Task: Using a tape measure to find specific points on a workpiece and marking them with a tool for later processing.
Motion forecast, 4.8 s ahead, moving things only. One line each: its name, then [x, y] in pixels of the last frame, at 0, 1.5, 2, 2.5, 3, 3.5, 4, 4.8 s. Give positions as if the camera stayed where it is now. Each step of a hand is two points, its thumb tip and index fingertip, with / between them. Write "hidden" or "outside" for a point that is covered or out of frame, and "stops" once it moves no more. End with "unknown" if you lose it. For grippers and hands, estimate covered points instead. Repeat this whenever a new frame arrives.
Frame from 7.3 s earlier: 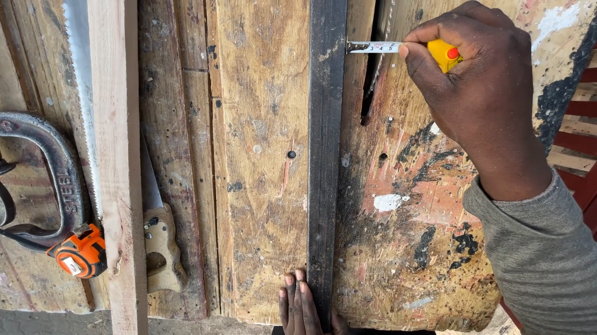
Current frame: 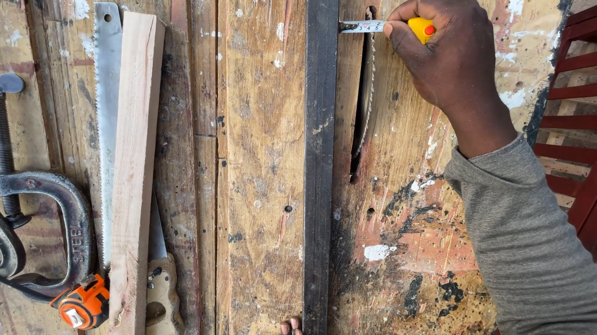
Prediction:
yellow tape measure: [422, 30] [435, 30] [395, 291] [240, 288] [231, 272] stops
large dark steel C-clamp: [76, 223] [76, 223] [76, 223] [76, 223] [52, 195] outside hidden outside
right hand: [387, 23]/[393, 32] [408, 20]/[411, 30] [383, 310]/[367, 298] outside/[176, 329] outside outside outside outside

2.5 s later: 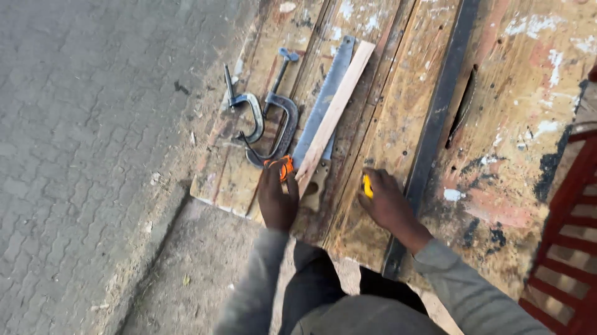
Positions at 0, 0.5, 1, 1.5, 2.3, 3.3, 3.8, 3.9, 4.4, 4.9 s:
large dark steel C-clamp: [290, 126] [290, 104] [277, 87] [346, 115] outside outside [392, 323] [393, 315] [402, 297] [395, 283]
left hand: [291, 166]/[283, 152] [297, 115]/[290, 115] [296, 88]/[284, 92] [357, 144]/[325, 138] outside [446, 332]/outside [384, 274]/[383, 295] [383, 291]/[374, 287] [382, 271]/[392, 282] [376, 273]/[382, 279]
right hand: [358, 191]/[366, 166] [375, 273]/[392, 250] [404, 334]/[421, 314] outside outside outside outside outside [428, 307]/[426, 297] [430, 282]/[418, 293]

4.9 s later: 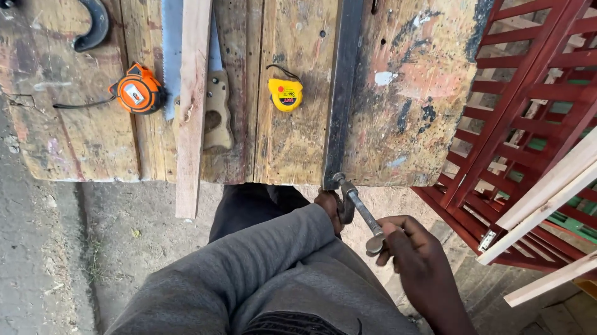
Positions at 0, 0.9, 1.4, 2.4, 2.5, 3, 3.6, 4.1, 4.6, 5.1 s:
left hand: [326, 193]/[334, 199] [315, 190]/[329, 194] [319, 194]/[329, 193] [323, 196]/[330, 192] [322, 197]/[330, 192] [324, 197]/[331, 192] [317, 194]/[323, 197] [319, 195]/[326, 194] [323, 202]/[327, 205] [326, 211]/[330, 214]
right hand: [388, 225]/[376, 236] [364, 245]/[372, 225] [389, 235]/[373, 218] [357, 236]/[372, 243] [373, 229]/[369, 257] [362, 226]/[365, 239] [364, 223]/[367, 236] [349, 232]/[379, 216] [377, 224]/[352, 239] [378, 225]/[352, 250]

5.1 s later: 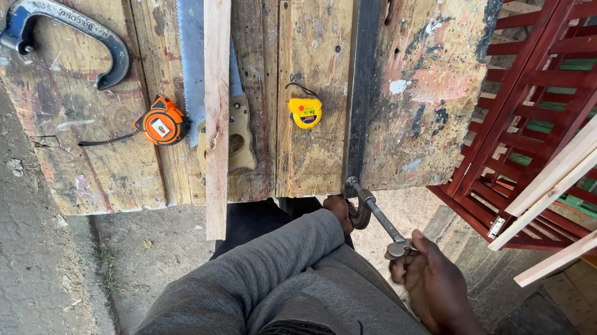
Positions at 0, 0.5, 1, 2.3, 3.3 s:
left hand: [340, 207]/[344, 209] [339, 208]/[339, 216] [328, 224]/[343, 234] [345, 216]/[346, 211] [339, 197]/[350, 202]
right hand: [416, 231]/[393, 257] [411, 221]/[399, 256] [417, 238]/[395, 249] [401, 271]/[407, 288] [365, 261]/[406, 269]

